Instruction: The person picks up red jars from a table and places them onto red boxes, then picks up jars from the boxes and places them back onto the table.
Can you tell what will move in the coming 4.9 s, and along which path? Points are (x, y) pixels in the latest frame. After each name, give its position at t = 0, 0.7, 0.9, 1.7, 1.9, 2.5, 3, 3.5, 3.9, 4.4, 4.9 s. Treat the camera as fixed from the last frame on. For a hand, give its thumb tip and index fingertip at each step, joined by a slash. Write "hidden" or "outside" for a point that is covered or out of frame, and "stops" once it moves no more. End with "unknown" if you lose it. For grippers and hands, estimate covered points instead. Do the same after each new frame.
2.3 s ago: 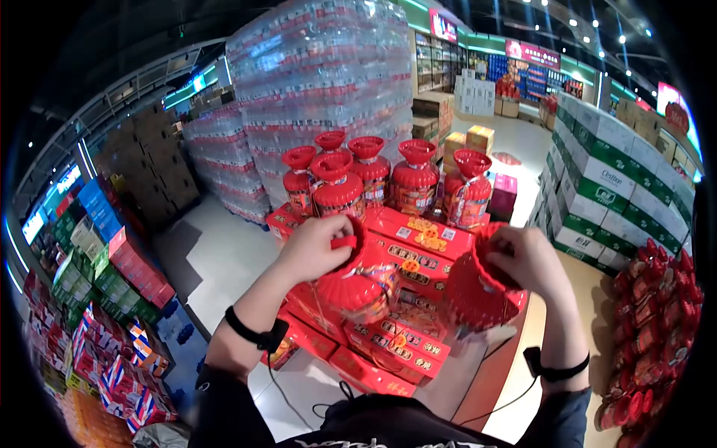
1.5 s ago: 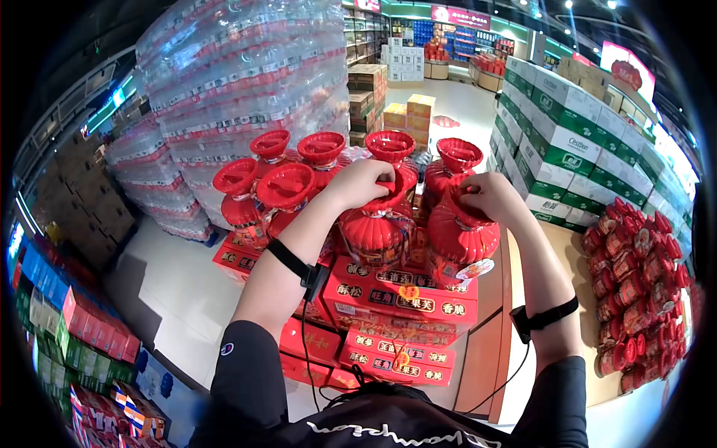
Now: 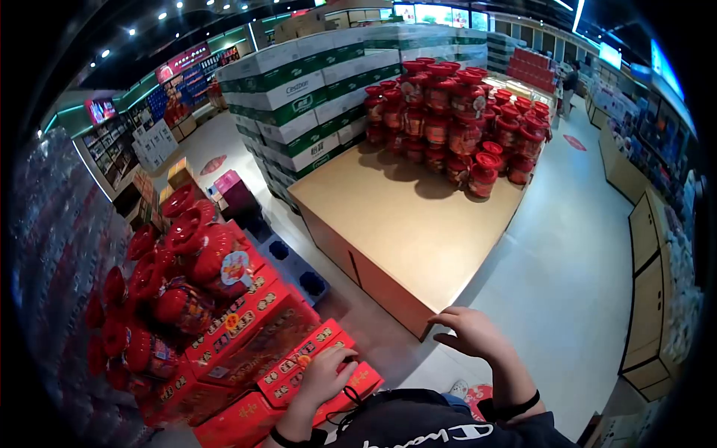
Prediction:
red plastic snack jar: (468, 99) (468, 99) (468, 99) (468, 99) (468, 99) (466, 95) (511, 107) (586, 298) (584, 378) outside outside
red plastic snack jar: hidden (474, 89) (474, 89) (474, 89) (474, 89) (491, 81) (512, 98) (515, 168) (503, 290) (410, 411) outside
left hand: (355, 365)/(353, 355) (542, 249)/(538, 245) (530, 207)/(527, 204) (488, 104)/(484, 99) (479, 80)/(475, 77) (466, 75)/(462, 75) (517, 87)/(512, 85) (608, 262)/(609, 265) (612, 362)/(613, 369) outside outside
right hand: (438, 337)/(434, 322) (577, 257)/(574, 248) (569, 215)/(567, 209) (506, 73)/(503, 69) (483, 68)/(479, 64) (501, 65)/(501, 63) (519, 75)/(518, 71) (530, 138)/(526, 132) (523, 267)/(517, 265) (428, 414)/(416, 419) outside

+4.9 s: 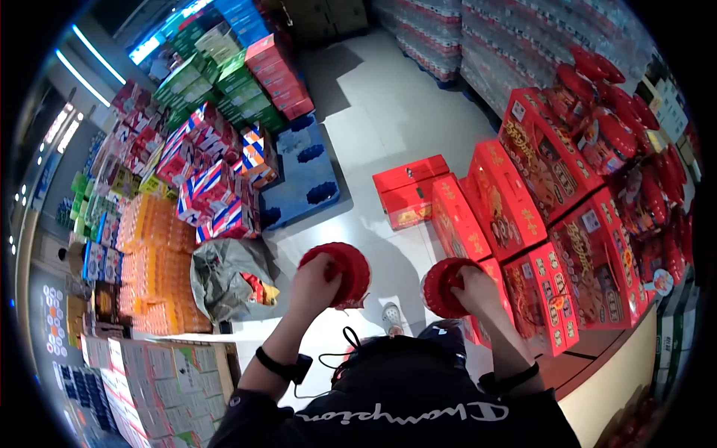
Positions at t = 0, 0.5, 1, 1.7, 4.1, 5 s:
red plastic snack jar: (336, 276) (392, 210) (419, 228) (417, 234) hidden hidden
red plastic snack jar: (450, 288) (429, 251) (428, 266) (425, 257) hidden hidden
left hand: (341, 273)/(337, 262) (393, 204)/(394, 199) (421, 225)/(420, 221) (426, 228)/(430, 228) (443, 441)/(452, 437) unknown
right hand: (455, 286)/(463, 274) (420, 246)/(432, 241) (424, 251)/(432, 255) (431, 249)/(435, 252) outside/(308, 446) unknown

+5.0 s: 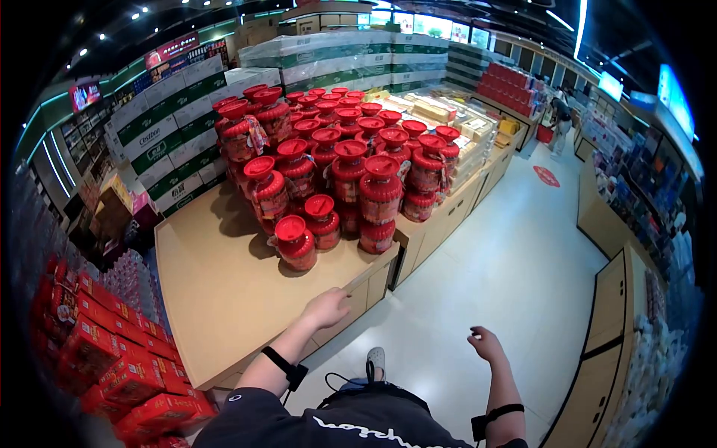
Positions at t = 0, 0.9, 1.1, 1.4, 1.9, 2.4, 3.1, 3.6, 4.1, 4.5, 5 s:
red plastic snack jar: (380, 190) (381, 184) (378, 188) (380, 185) (341, 317) outside outside hidden outside outside outside
red plastic snack jar: (427, 166) (426, 164) (425, 166) (430, 159) (403, 179) (258, 349) (162, 443) outside (147, 447) stops
left hand: (349, 308)/(349, 295) (391, 165)/(386, 158) (390, 165)/(383, 162) (389, 165)/(384, 164) (354, 300)/(343, 301) outside unknown
right hand: (468, 339)/(472, 330) (437, 143)/(436, 137) (435, 142)/(431, 137) (439, 137)/(435, 133) (410, 151)/(406, 144) (243, 343)/(234, 344) (146, 445)/(141, 441) outside/(137, 446) outside/(142, 446) outside/(139, 446) (141, 445)/(143, 443)

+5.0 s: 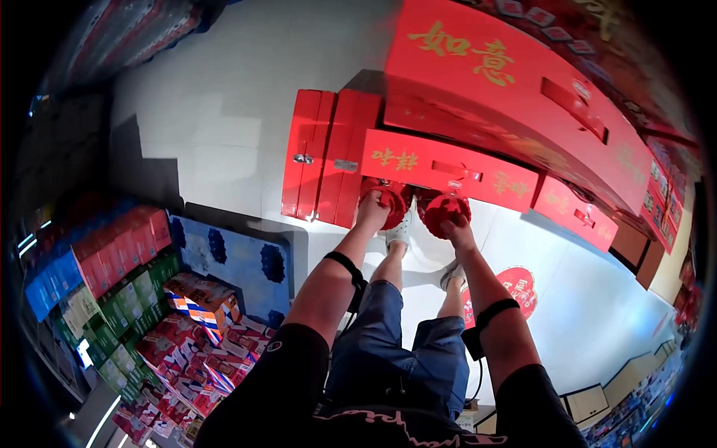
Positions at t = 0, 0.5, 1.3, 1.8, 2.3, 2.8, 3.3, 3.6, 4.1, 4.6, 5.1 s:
left hand: (388, 205)/(382, 196) (384, 210)/(375, 196) (377, 199)/(369, 190) (385, 202)/(378, 192) (397, 258)/(392, 240) (541, 351)/(545, 332) (608, 366)/(613, 353) (638, 353)/(642, 342) (663, 346)/(665, 337) unknown
right hand: (444, 221)/(443, 210) (440, 217)/(446, 206) (444, 238)/(453, 219) (440, 240)/(453, 213) (484, 303)/(490, 291) (473, 434)/(468, 431) (530, 430)/(522, 425) (563, 424)/(554, 421) (594, 421)/(588, 420) unknown

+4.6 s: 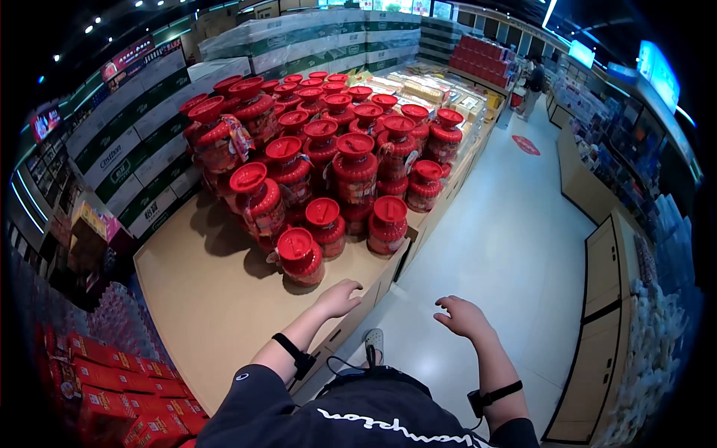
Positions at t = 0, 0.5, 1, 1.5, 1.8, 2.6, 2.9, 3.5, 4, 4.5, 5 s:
red plastic snack jar: (387, 225) (388, 222) (387, 225) (388, 224) (384, 261) outside outside outside outside outside outside
red plastic snack jar: (422, 186) (422, 186) (424, 183) (426, 184) (435, 195) (330, 420) outside outside outside outside outside
left hand: (360, 300)/(359, 288) (397, 215)/(391, 212) (397, 205)/(387, 201) (402, 206)/(393, 207) (399, 240)/(388, 244) outside outside unknown
right hand: (439, 317)/(442, 307) (454, 217)/(455, 213) (431, 171)/(428, 166) (432, 171)/(430, 170) (431, 185)/(426, 182) (328, 434)/(315, 429) outside outside outside outside outside

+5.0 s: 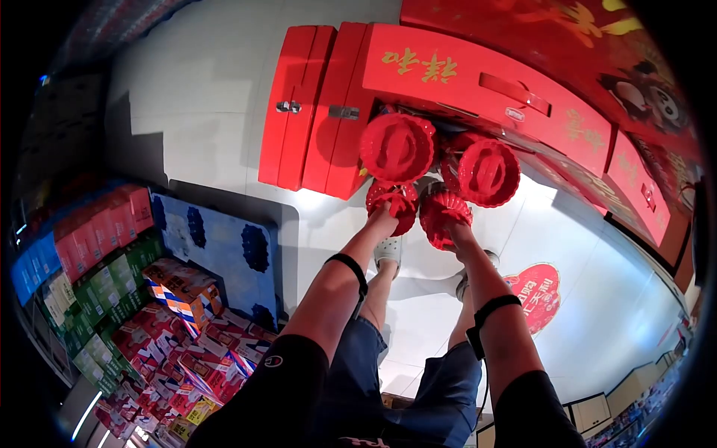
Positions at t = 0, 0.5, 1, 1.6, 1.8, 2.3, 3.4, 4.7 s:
left hand: (394, 221)/(392, 205) (386, 232)/(380, 219) (308, 329)/(304, 313) (631, 392)/(636, 375) (635, 369)/(639, 352) unknown
right hand: (443, 224)/(444, 216) (455, 248)/(459, 233) (516, 400)/(517, 394) (536, 441)/(535, 435) (522, 431)/(520, 426) (574, 433)/(572, 427) unknown

